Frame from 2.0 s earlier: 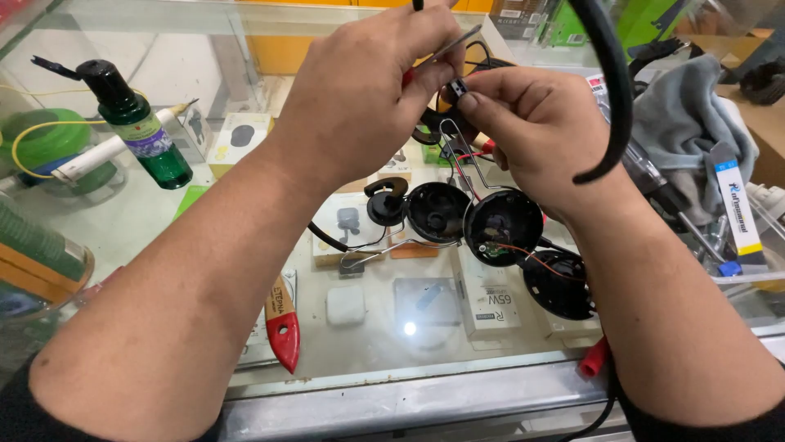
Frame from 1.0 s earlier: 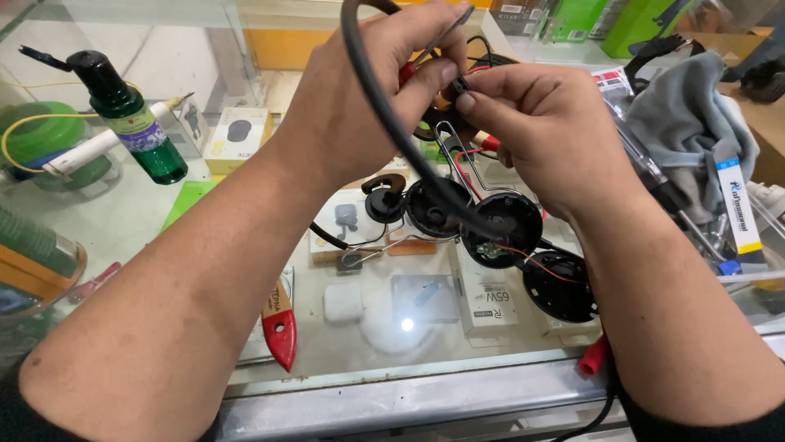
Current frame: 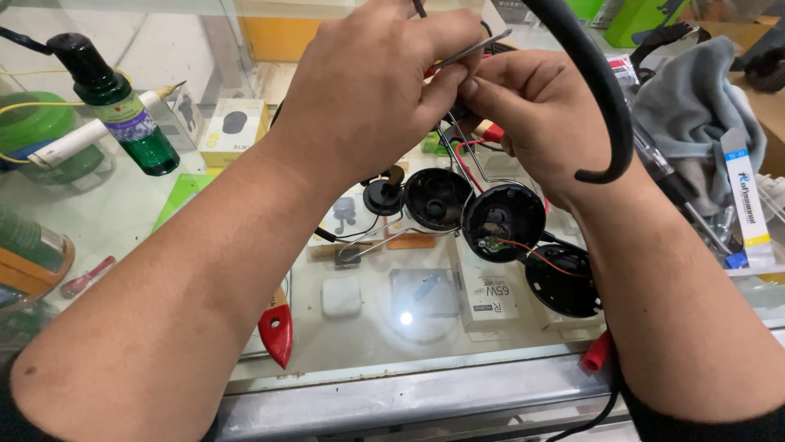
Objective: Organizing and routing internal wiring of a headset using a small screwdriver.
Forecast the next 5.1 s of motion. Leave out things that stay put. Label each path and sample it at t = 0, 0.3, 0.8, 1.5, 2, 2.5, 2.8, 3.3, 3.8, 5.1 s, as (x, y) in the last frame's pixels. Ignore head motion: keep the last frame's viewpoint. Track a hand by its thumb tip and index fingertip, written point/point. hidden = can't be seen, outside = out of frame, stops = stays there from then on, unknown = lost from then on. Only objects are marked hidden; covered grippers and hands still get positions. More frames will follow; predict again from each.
small red-handled screwdriver: (442, 64) (441, 63) (408, 66) (406, 67) (404, 90) (409, 97) (400, 63) hidden hidden (460, 50)
disassembled black headset: (471, 174) (469, 176) (460, 180) (455, 180) (451, 191) (446, 198) (448, 197) (437, 185) (441, 185) (447, 200)
left hand: (453, 66)/(461, 65) (449, 79)/(453, 68) (425, 91)/(444, 91) (426, 97)/(443, 97) (422, 127)/(429, 124) (424, 143)/(429, 141) (384, 104)/(378, 121) (397, 130)/(396, 134) (411, 128)/(444, 103) (491, 59)/(441, 52)
right hand: (464, 83)/(452, 107) (459, 89)/(450, 112) (439, 106)/(430, 113) (434, 103)/(428, 115) (423, 130)/(446, 160) (431, 150)/(445, 173) (435, 148)/(429, 157) (435, 148)/(426, 155) (435, 147)/(431, 152) (437, 149)/(438, 167)

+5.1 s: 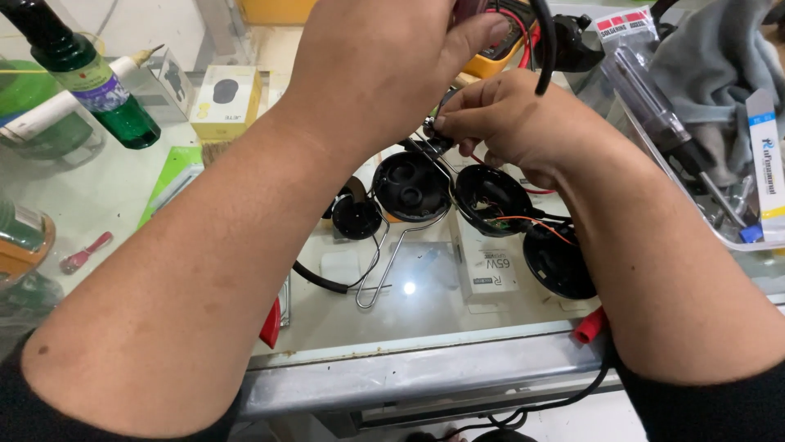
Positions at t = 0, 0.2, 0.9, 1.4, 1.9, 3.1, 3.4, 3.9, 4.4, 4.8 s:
small red-handled screwdriver: (466, 12) (466, 9) outside outside outside outside outside (430, 76) (425, 80) (421, 84)
left hand: (499, 23)/(445, 16) (491, 24)/(451, 9) (489, 35)/(465, 22) outside outside outside outside outside outside outside
right hand: (440, 122)/(441, 141) (441, 122)/(439, 142) (440, 119)/(442, 131) (434, 125)/(435, 142) (445, 128)/(449, 140) (439, 131)/(491, 128) (431, 127)/(462, 150) (433, 127)/(440, 148) stops

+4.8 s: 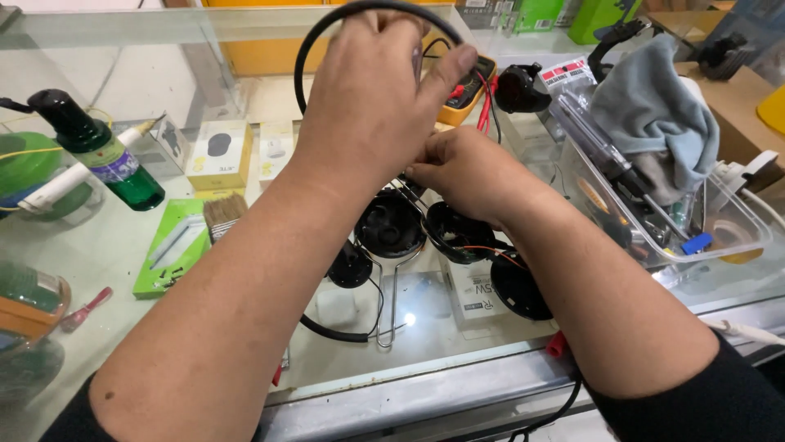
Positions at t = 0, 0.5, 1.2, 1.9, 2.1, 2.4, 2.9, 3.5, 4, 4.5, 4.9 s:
small red-handled screwdriver: (395, 140) (392, 142) hidden hidden hidden (390, 46) outside (405, 108) (424, 103) (439, 72) (315, 31)
disassembled black headset: (423, 211) (421, 211) (424, 210) (423, 202) (423, 203) (429, 184) (443, 162) (443, 173) (451, 177) (467, 182) (435, 165)
left hand: (467, 50)/(420, 58) (385, 52)/(393, 36) (403, 87)/(392, 79) (404, 104)/(378, 92) (380, 105)/(382, 113) (315, 6)/(367, 32) outside/(347, 20) (404, 124)/(383, 143) (398, 142)/(390, 135) (434, 115)/(424, 100) (343, 71)/(329, 80)
right hand: (406, 169)/(416, 189) (407, 171)/(416, 186) (407, 171)/(418, 185) (413, 164)/(411, 169) (415, 162)/(413, 167) (433, 138)/(430, 154) (465, 86)/(448, 79) (442, 88)/(426, 69) (447, 93)/(438, 80) (467, 72)/(459, 65) (465, 65)/(451, 57)

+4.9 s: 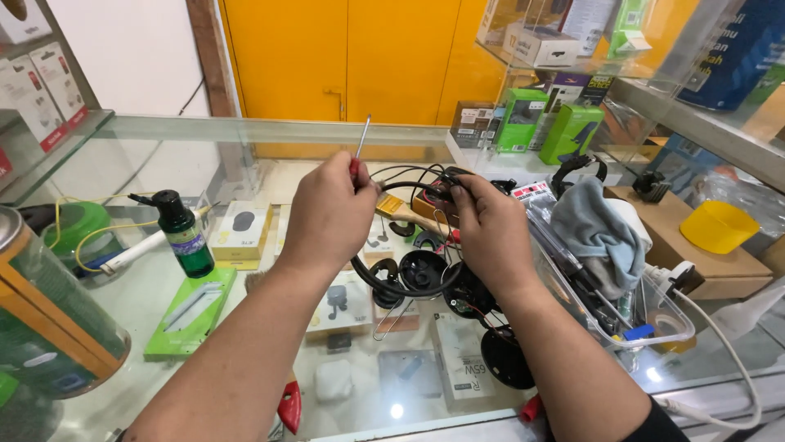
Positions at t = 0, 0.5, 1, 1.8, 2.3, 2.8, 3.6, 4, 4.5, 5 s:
small red-handled screwdriver: (356, 162) (384, 152) (440, 203) (439, 202) (439, 196) (432, 211) (428, 206) (430, 192) (358, 176) (359, 173)
disassembled black headset: (435, 258) (442, 258) (459, 260) (453, 264) (449, 264) (450, 266) (445, 267) (443, 264) (433, 259) (432, 264)
left hand: (372, 188)/(362, 193) (394, 167)/(389, 173) (433, 219)/(434, 223) (432, 215)/(435, 211) (413, 222)/(422, 212) (433, 224)/(440, 214) (419, 224)/(428, 219) (399, 222)/(413, 194) (368, 187)/(380, 180) (367, 185)/(385, 181)
right hand: (459, 189)/(449, 182) (459, 192)/(450, 186) (466, 186)/(453, 178) (465, 186)/(451, 179) (458, 193)/(452, 188) (453, 200)/(445, 188) (442, 205)/(434, 193) (440, 209)/(437, 194) (444, 202)/(436, 186) (433, 211)/(428, 189)

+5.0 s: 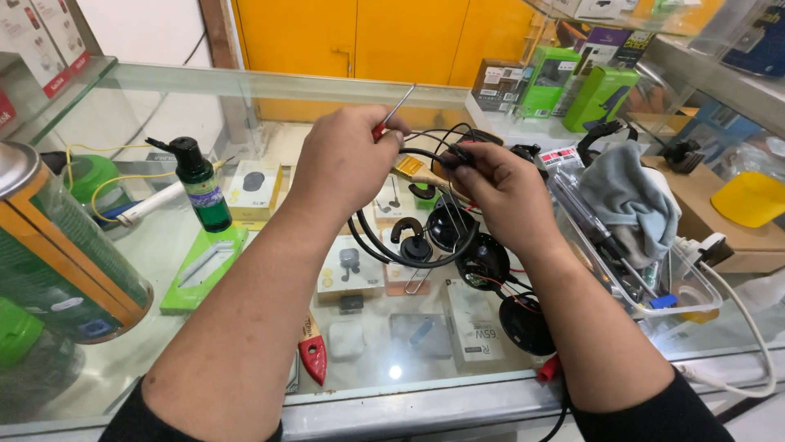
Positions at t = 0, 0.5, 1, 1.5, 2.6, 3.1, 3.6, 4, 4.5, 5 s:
small red-handled screwdriver: (381, 125) (349, 116) (384, 139) (380, 135) (377, 128) (361, 144) (382, 162) (363, 128) (385, 247) (400, 267)
left hand: (390, 139)/(409, 136) (383, 141)/(377, 139) (398, 150)/(413, 143) (404, 133)/(385, 133) (379, 144)/(401, 146) (372, 156)/(373, 163) (395, 176)/(393, 186) (365, 130)/(361, 141) (375, 248)/(375, 245) (419, 267)/(376, 268)
right hand: (456, 171)/(451, 147) (483, 153)/(478, 143) (458, 163)/(451, 147) (470, 170)/(462, 165) (460, 189)/(448, 170) (464, 179)/(456, 171) (462, 180)/(459, 172) (477, 174)/(478, 171) (472, 173)/(465, 165) (470, 172)/(464, 167)

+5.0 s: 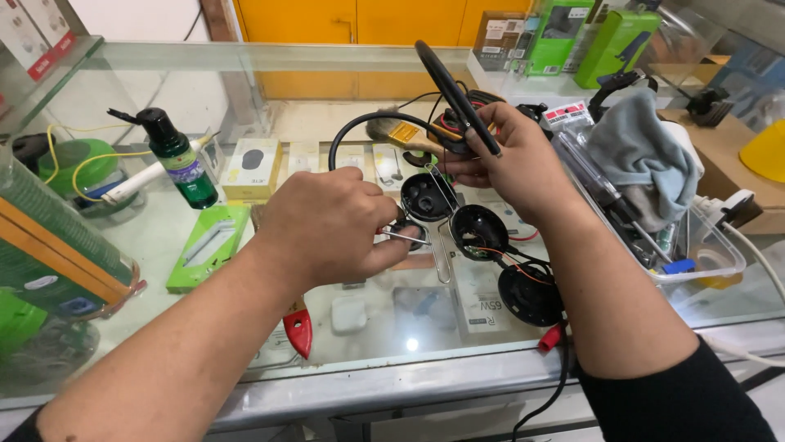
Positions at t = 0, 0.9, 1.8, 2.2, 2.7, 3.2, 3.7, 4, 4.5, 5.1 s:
small red-handled screwdriver: (392, 235) (385, 227) (383, 208) (379, 213) (414, 235) (415, 225) (444, 273) (389, 234) (383, 103) (369, 123)
disassembled black headset: (442, 196) (443, 197) (439, 193) (443, 202) (444, 199) (440, 200) (460, 214) (466, 211) (460, 210) (442, 224)
left hand: (412, 234)/(368, 236) (388, 219)/(396, 180) (384, 212)/(405, 191) (380, 209)/(391, 211) (397, 216)/(426, 173) (405, 215)/(422, 174) (457, 240)/(479, 221) (404, 221)/(445, 174) (403, 110)/(386, 139) (398, 148)/(407, 142)
right hand: (467, 131)/(462, 126) (468, 130)/(463, 121) (469, 134)/(460, 113) (471, 130)/(463, 121) (458, 131)/(444, 130) (453, 136)/(444, 131) (477, 117)/(476, 132) (482, 114)/(471, 121) (459, 132)/(449, 133) (440, 162)/(433, 165)

